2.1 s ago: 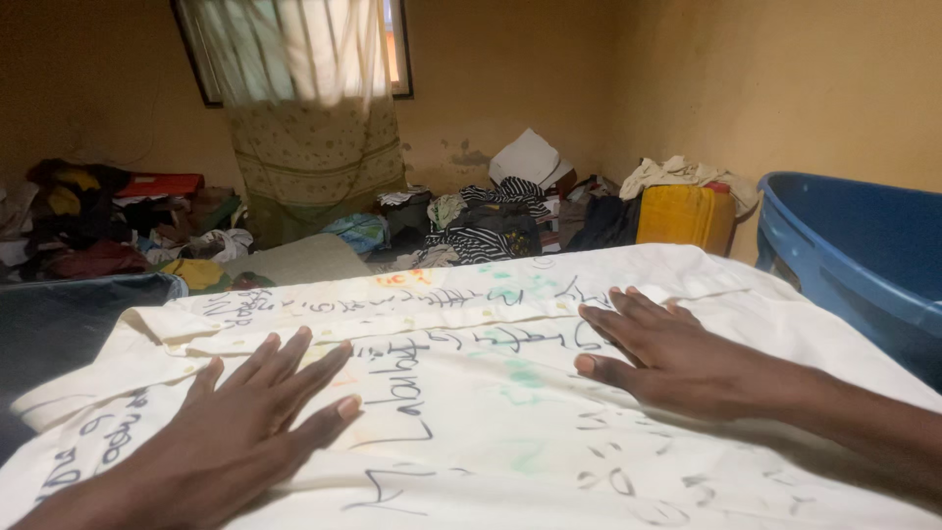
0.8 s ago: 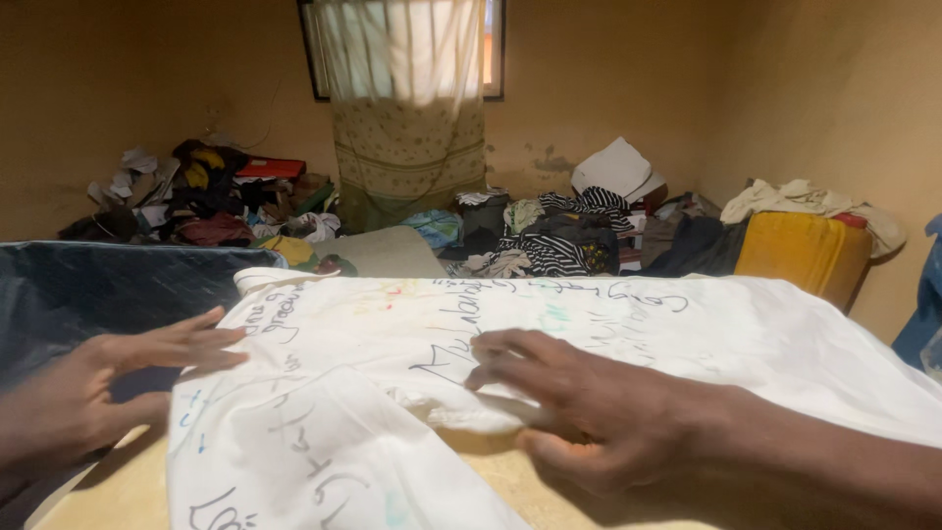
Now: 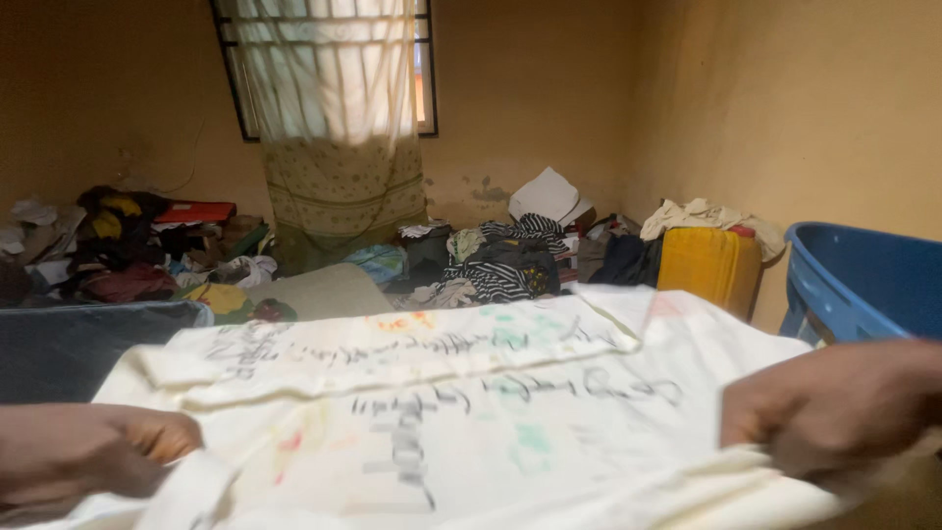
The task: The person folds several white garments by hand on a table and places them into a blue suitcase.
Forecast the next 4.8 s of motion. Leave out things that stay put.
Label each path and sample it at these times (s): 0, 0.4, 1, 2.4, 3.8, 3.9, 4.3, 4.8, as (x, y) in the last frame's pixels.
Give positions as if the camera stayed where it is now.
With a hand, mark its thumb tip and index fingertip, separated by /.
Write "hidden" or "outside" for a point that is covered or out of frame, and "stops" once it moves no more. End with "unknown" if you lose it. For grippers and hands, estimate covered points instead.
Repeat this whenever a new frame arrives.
white shirt with marker writing: (449, 405) (445, 376) (463, 393) (477, 403) (474, 427) (482, 422) (471, 400) (456, 401)
left hand: (174, 470)/(171, 474) (214, 305)/(228, 314) (372, 377)/(369, 355) (352, 397)/(346, 350) (356, 434)/(363, 419) (346, 408)/(356, 398) (334, 322)/(316, 323) (192, 383)/(125, 421)
right hand: (799, 470)/(781, 496) (702, 298)/(681, 302) (672, 327)/(663, 323) (741, 327)/(749, 296) (733, 376)/(688, 380) (734, 340)/(691, 340) (690, 321)/(685, 312) (513, 350)/(507, 338)

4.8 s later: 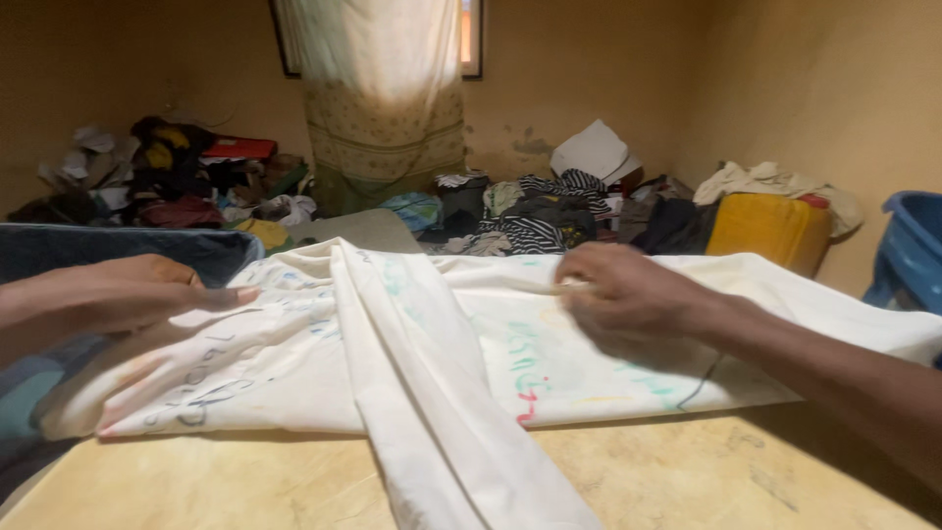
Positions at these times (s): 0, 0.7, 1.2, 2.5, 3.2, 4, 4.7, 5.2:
white shirt with marker writing: (500, 342) (477, 350) (471, 345) (497, 345) (480, 344) (446, 347) (447, 355) (456, 354)
left hand: (241, 302)/(180, 332) (139, 333)/(141, 324) (329, 370)/(351, 337) (334, 345)/(362, 326) (361, 402)/(381, 343) (186, 374)/(159, 318) (75, 422)/(49, 396) (106, 320)/(98, 330)
right hand: (564, 296)/(556, 284) (464, 335)/(451, 289) (492, 354)/(485, 307) (886, 384)/(884, 379) (620, 297)/(649, 287) (573, 253)/(580, 276) (389, 300)/(427, 298) (404, 269)/(433, 291)

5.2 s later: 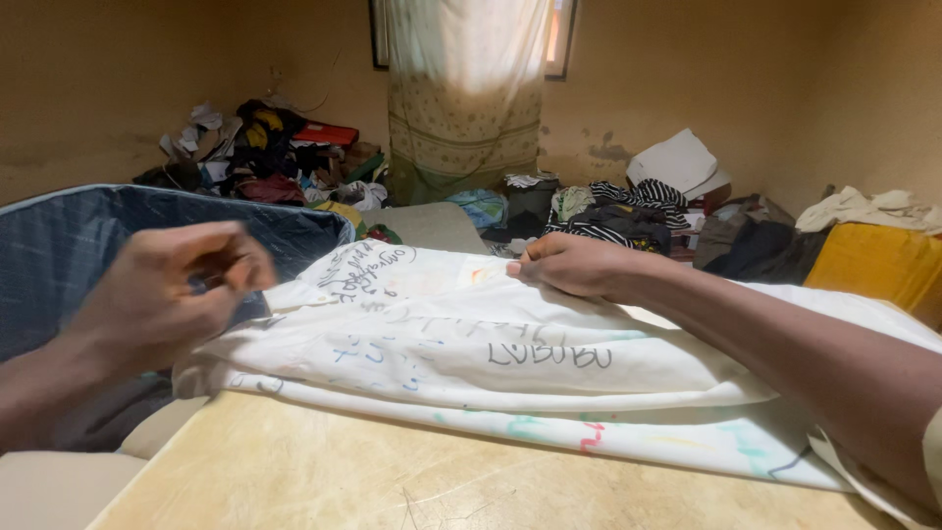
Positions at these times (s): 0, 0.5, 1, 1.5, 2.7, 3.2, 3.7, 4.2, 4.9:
white shirt with marker writing: (552, 361) (576, 371) (579, 374) (567, 368) (573, 368) (575, 360) (563, 358) (561, 358) (554, 371)
left hand: (240, 288)/(233, 296) (573, 323)/(555, 317) (539, 293)/(512, 294) (498, 250)/(470, 268) (492, 267)/(457, 278) (496, 259)/(461, 280) (488, 265)/(454, 266) (539, 309)/(533, 280) (516, 303)/(526, 281)
right hand: (506, 267)/(531, 293) (662, 348)/(647, 333) outside outside outside outside outside (815, 296)/(833, 291) (711, 287)/(714, 320)

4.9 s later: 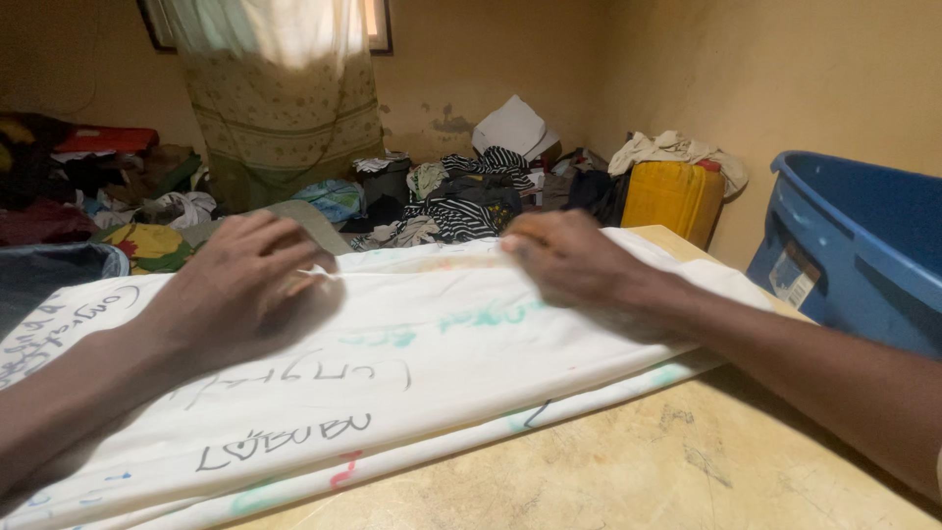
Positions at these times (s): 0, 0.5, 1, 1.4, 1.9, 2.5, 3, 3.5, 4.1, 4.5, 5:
white shirt with marker writing: (386, 365) (391, 357) (419, 361) (416, 363) (397, 363) (388, 363) (395, 359) (395, 364) (397, 340) (388, 349) (382, 327)
left hand: (327, 305)/(338, 278) (309, 319)/(333, 282) (332, 379)/(355, 326) (266, 319)/(266, 278) (74, 285)/(60, 317) (127, 265)/(118, 297) (148, 245)/(122, 243) (144, 236)/(136, 268) (34, 256)/(64, 231) (90, 244)/(59, 268) outside/(36, 227)
right hand: (516, 246)/(527, 276) (540, 276)/(524, 244) (616, 328)/(582, 274) (598, 295)/(606, 274) (543, 219)/(556, 224) (565, 200)/(575, 221) (576, 190)/(586, 209) (594, 211)/(586, 206) (620, 169)/(612, 165) (652, 184)/(655, 185) (664, 185)/(659, 174)

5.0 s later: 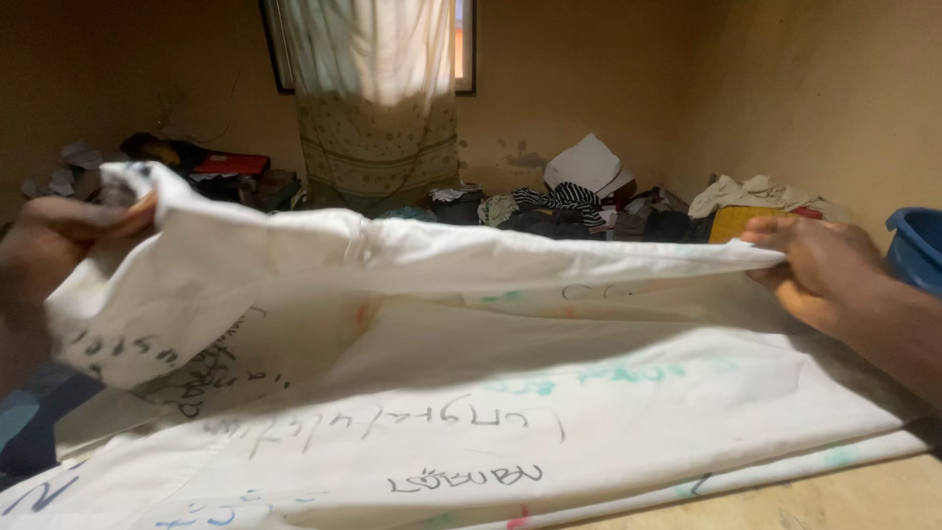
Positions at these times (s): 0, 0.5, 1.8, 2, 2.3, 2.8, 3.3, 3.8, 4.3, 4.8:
white shirt with marker writing: (464, 361) (491, 394) (465, 363) (465, 367) (468, 371) (468, 373) (471, 374) (500, 371) (487, 399) (487, 399)
left hand: (163, 232)/(192, 247) (257, 489)/(244, 422) (167, 370)/(229, 314) (165, 346)/(189, 327) (130, 337)/(118, 336) (155, 350)/(166, 339) (181, 299)/(207, 296) (480, 440)/(443, 426) (401, 386)/(317, 416) (439, 436)/(492, 361)
right hand: (764, 238)/(758, 226) (821, 381)/(786, 358) (552, 394)/(564, 386) (570, 408)/(585, 384) (590, 414)/(606, 388) (596, 416)/(609, 385) (586, 425)/(581, 408) (609, 422)/(603, 421) (779, 307)/(713, 292) (767, 293)/(759, 293)

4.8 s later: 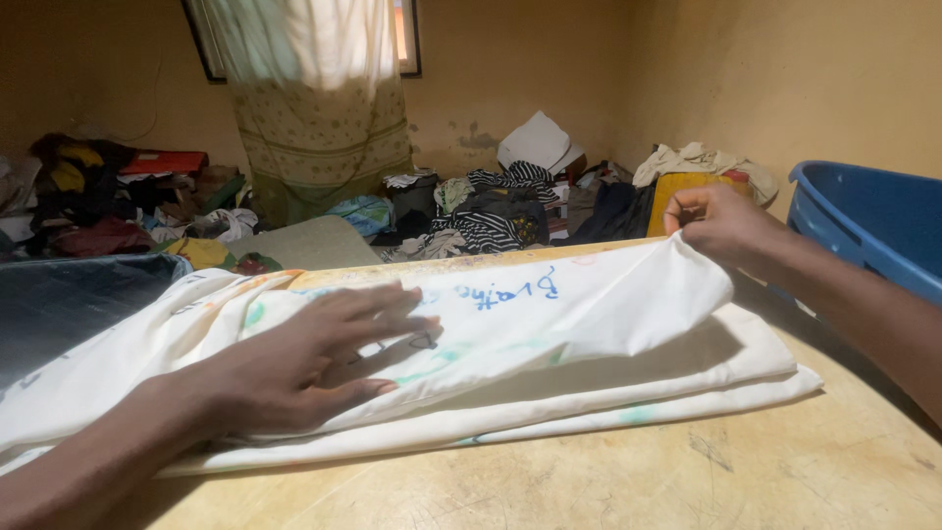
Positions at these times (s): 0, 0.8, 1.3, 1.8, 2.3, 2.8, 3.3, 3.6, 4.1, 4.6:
white shirt with marker writing: (434, 356) (422, 354) (402, 330) (411, 333) (403, 336) (414, 340) (410, 325) (410, 343) (407, 345) (401, 347)
left hand: (385, 388)/(432, 318) (451, 395)/(493, 375) (466, 339)/(490, 312) (404, 329)/(413, 283) (483, 390)/(494, 316) (481, 355)/(508, 318) (356, 333)/(358, 284) (393, 351)/(376, 312) (234, 309)/(187, 296) (374, 362)/(387, 291)
right hand: (679, 240)/(672, 241) (576, 319)/(562, 315) (664, 319)/(627, 303) (732, 326)/(718, 322) (471, 309)/(463, 295) (563, 289)/(574, 256) (616, 259)/(614, 234) (625, 248)/(628, 231) (518, 293)/(500, 258) (373, 340)/(344, 288)

